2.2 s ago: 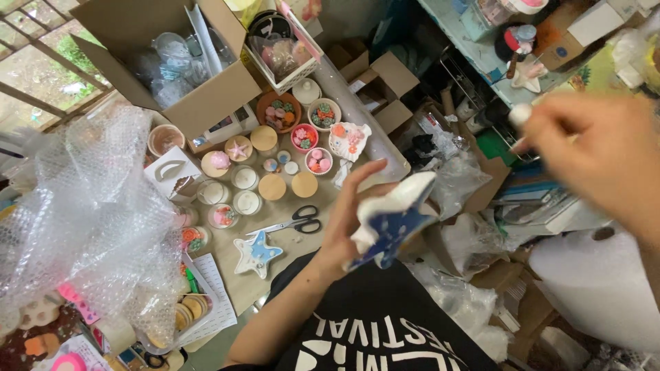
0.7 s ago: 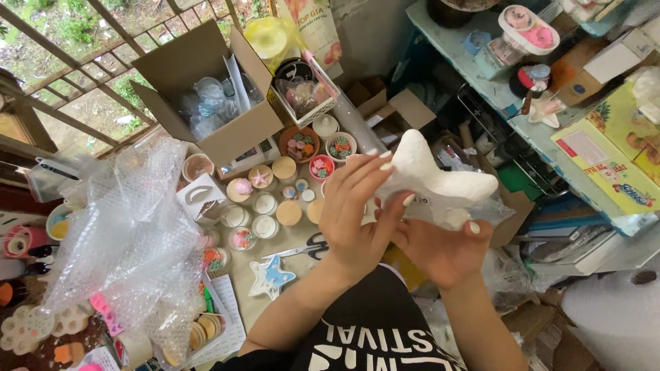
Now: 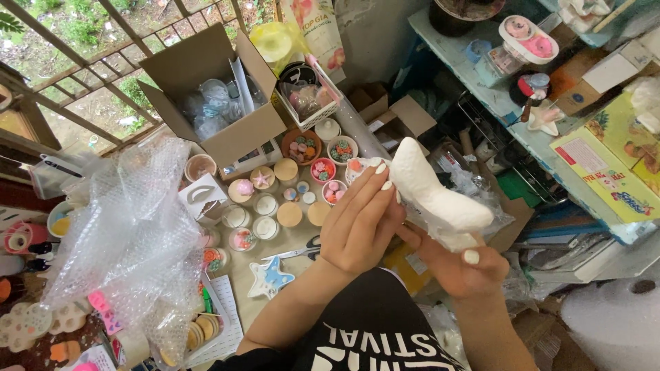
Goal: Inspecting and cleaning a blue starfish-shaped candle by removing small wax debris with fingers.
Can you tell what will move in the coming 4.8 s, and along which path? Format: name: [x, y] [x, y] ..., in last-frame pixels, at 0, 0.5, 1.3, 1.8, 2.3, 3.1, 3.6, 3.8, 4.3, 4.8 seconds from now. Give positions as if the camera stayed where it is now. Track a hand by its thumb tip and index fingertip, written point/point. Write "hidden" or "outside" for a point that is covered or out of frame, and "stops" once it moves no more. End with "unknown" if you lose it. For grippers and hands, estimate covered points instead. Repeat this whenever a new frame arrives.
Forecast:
blue and white starfish candle: [433, 196] [438, 191] [429, 189] [443, 186] [441, 189] [437, 181] [438, 178] [437, 181] [430, 178] [439, 172]
left hand: [395, 193]/[386, 183] [381, 183]/[379, 172] [370, 154]/[367, 157] [393, 188]/[384, 170] [407, 195]/[404, 187] [418, 204]/[407, 184] [410, 195]/[411, 183] [405, 204]/[412, 191] [417, 209]/[400, 211] [418, 215]/[403, 208]
right hand: [473, 251]/[428, 192] [486, 237]/[431, 176] [469, 231]/[419, 182] [486, 231]/[435, 177] [484, 240]/[436, 179] [483, 231]/[432, 180] [483, 228]/[437, 171] [480, 233]/[435, 173] [475, 232]/[432, 178] [483, 223]/[435, 170]

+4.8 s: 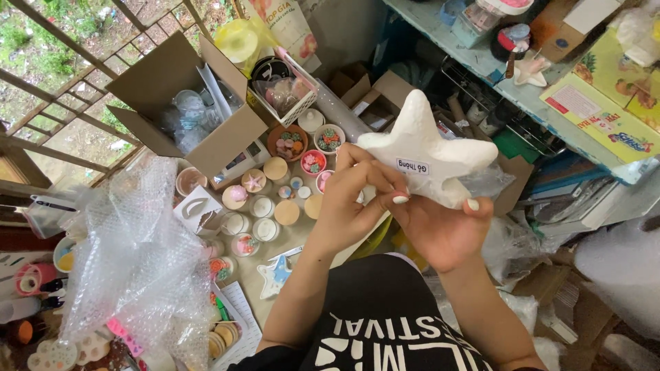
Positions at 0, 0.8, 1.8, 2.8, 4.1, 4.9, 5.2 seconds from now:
blue and white starfish candle: [421, 153] [420, 142] [456, 129] [481, 131] [600, 129] [575, 131] [563, 132]
left hand: [405, 199]/[388, 195] [408, 200]/[413, 181] [423, 183]/[404, 168] [446, 179]/[436, 179] [433, 165]/[424, 167] [552, 189]/[550, 178] [542, 192]/[536, 180]
right hand: [471, 198]/[419, 151] [476, 183]/[428, 149] [508, 185]/[449, 129] [535, 192]/[471, 124] [627, 213]/[571, 110] [615, 208]/[577, 139] [605, 204]/[558, 142]

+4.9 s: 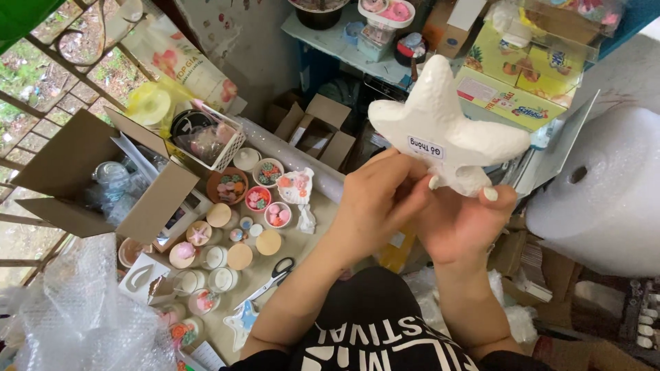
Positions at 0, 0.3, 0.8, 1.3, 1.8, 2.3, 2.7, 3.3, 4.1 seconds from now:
blue and white starfish candle: [438, 129] [433, 131] [555, 98] [561, 88] [563, 79] [554, 80] [484, 136] [415, 165] [398, 213]
left hand: [429, 184]/[423, 176] [426, 188]/[416, 179] [367, 147]/[360, 148] [414, 116]/[417, 92] [432, 63]/[428, 59] [426, 81]/[420, 52] [456, 166]/[484, 97] [385, 186]/[472, 144] [365, 257]/[442, 196]
right hand: [490, 186]/[453, 132] [486, 183]/[442, 137] [591, 165]/[522, 102] [610, 137]/[513, 93] [627, 118]/[567, 83] [601, 117]/[577, 88] [497, 150]/[500, 84] [473, 169]/[494, 145] [418, 240]/[433, 246]

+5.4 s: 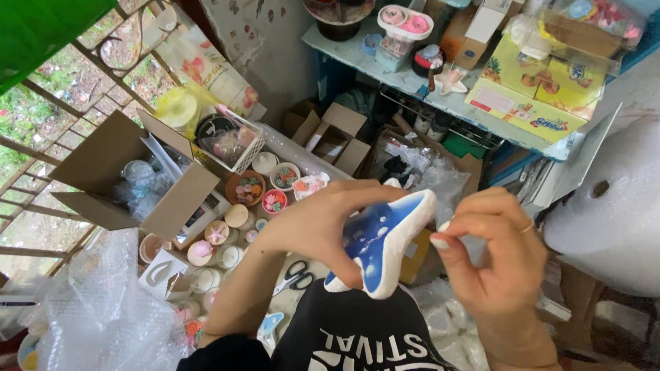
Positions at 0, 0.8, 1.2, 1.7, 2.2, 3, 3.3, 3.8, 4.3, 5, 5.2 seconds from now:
blue and white starfish candle: [382, 239] [374, 222] [378, 229] [374, 242] [368, 250] [359, 240] [356, 228] [344, 235] [345, 275] [346, 278] [347, 288]
left hand: [360, 283]/[404, 201] [372, 266]/[377, 179] [373, 275]/[379, 183] [366, 289]/[388, 198] [351, 293]/[390, 215] [343, 281]/[380, 211] [329, 260]/[389, 224] [304, 259]/[381, 242] [321, 308]/[383, 261] [325, 319]/[368, 261] [327, 329]/[354, 275]
right hand: [431, 230]/[451, 226] [414, 225]/[423, 222] [428, 233]/[424, 231] [444, 242]/[435, 244] [427, 252]/[430, 246] [404, 236]/[410, 229] [410, 234]/[427, 233] [381, 240]/[397, 209] [389, 276]/[377, 236] [386, 276]/[379, 265] [383, 292]/[379, 282]

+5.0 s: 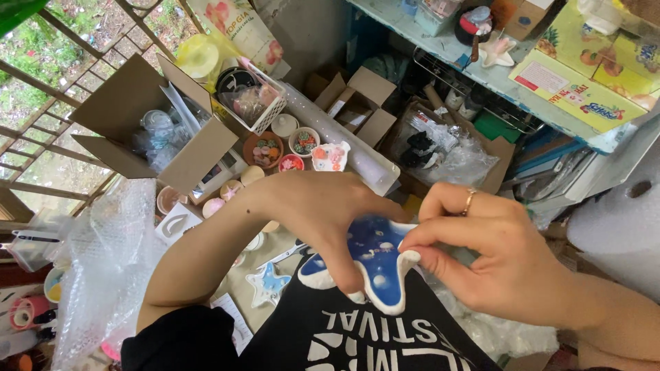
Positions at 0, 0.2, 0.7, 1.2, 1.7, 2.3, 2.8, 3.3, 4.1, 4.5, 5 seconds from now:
blue and white starfish candle: [371, 253] [372, 263] [377, 242] [379, 232] [378, 216] [380, 215] [369, 211] [364, 206] [387, 190] [384, 191] [388, 196]
left hand: [348, 292]/[395, 238] [349, 302]/[378, 250] [353, 284]/[395, 210] [340, 268]/[412, 198] [351, 255]/[407, 181] [349, 254]/[399, 180] [339, 256]/[406, 175] [324, 241]/[417, 208] [329, 196]/[407, 194] [349, 203]/[424, 211] [359, 204]/[427, 218]
right hand: [417, 255]/[410, 243] [411, 272]/[408, 261] [417, 270]/[422, 264] [581, 116]/[587, 101] [555, 143]/[555, 135] [387, 296]/[381, 268] [421, 247]/[431, 227] [417, 207]/[443, 174] [421, 196]/[418, 188] [417, 191]/[419, 194] [418, 193]/[436, 186]

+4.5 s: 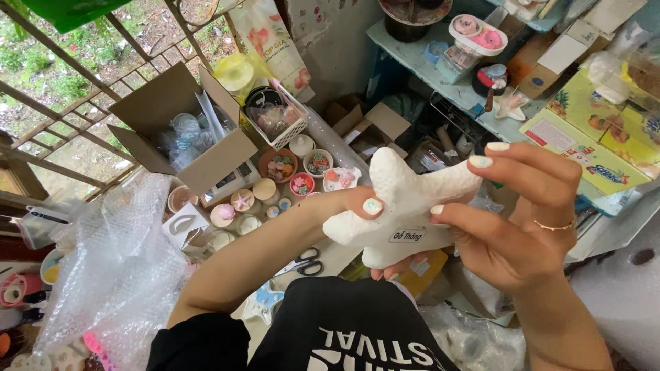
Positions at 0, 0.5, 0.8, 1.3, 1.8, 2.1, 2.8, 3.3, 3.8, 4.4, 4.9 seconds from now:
blue and white starfish candle: [402, 208] [406, 213] [409, 213] [406, 218] [408, 221] [412, 222] [409, 224] [408, 223] [405, 223] [406, 225] [401, 234]
left hand: [371, 212]/[437, 233] [381, 214]/[439, 240] [391, 215]/[432, 239] [391, 206]/[438, 241] [399, 208]/[437, 245] [403, 208]/[438, 247] [399, 209]/[431, 253] [399, 203]/[427, 256] [396, 202]/[431, 255] [388, 251]/[396, 237] [377, 251]/[383, 246]
right hand: [436, 209]/[441, 210] [438, 210]/[457, 204] [441, 210]/[451, 209] [448, 207]/[458, 215] [431, 228]/[448, 218] [436, 225]/[450, 222] [432, 232]/[447, 229] [423, 244]/[442, 227] [426, 244]/[443, 232] [415, 234]/[421, 226] [432, 234]/[442, 232]

